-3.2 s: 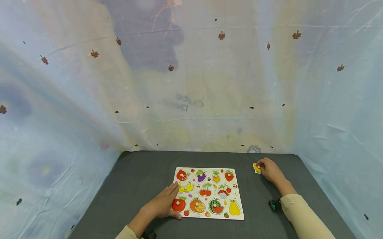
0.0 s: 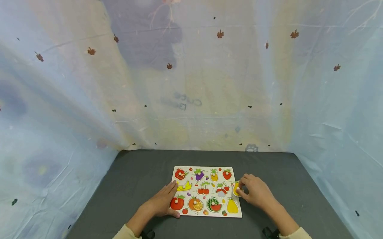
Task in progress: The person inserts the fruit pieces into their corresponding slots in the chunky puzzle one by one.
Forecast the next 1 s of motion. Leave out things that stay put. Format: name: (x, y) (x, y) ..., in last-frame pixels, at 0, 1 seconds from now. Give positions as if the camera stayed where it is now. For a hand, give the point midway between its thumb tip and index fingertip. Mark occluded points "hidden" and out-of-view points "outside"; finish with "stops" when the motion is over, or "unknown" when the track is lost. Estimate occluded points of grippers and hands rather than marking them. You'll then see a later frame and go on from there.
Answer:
yellow pear puzzle piece: (237, 189) (231, 205)
right hand: (236, 192) (230, 207)

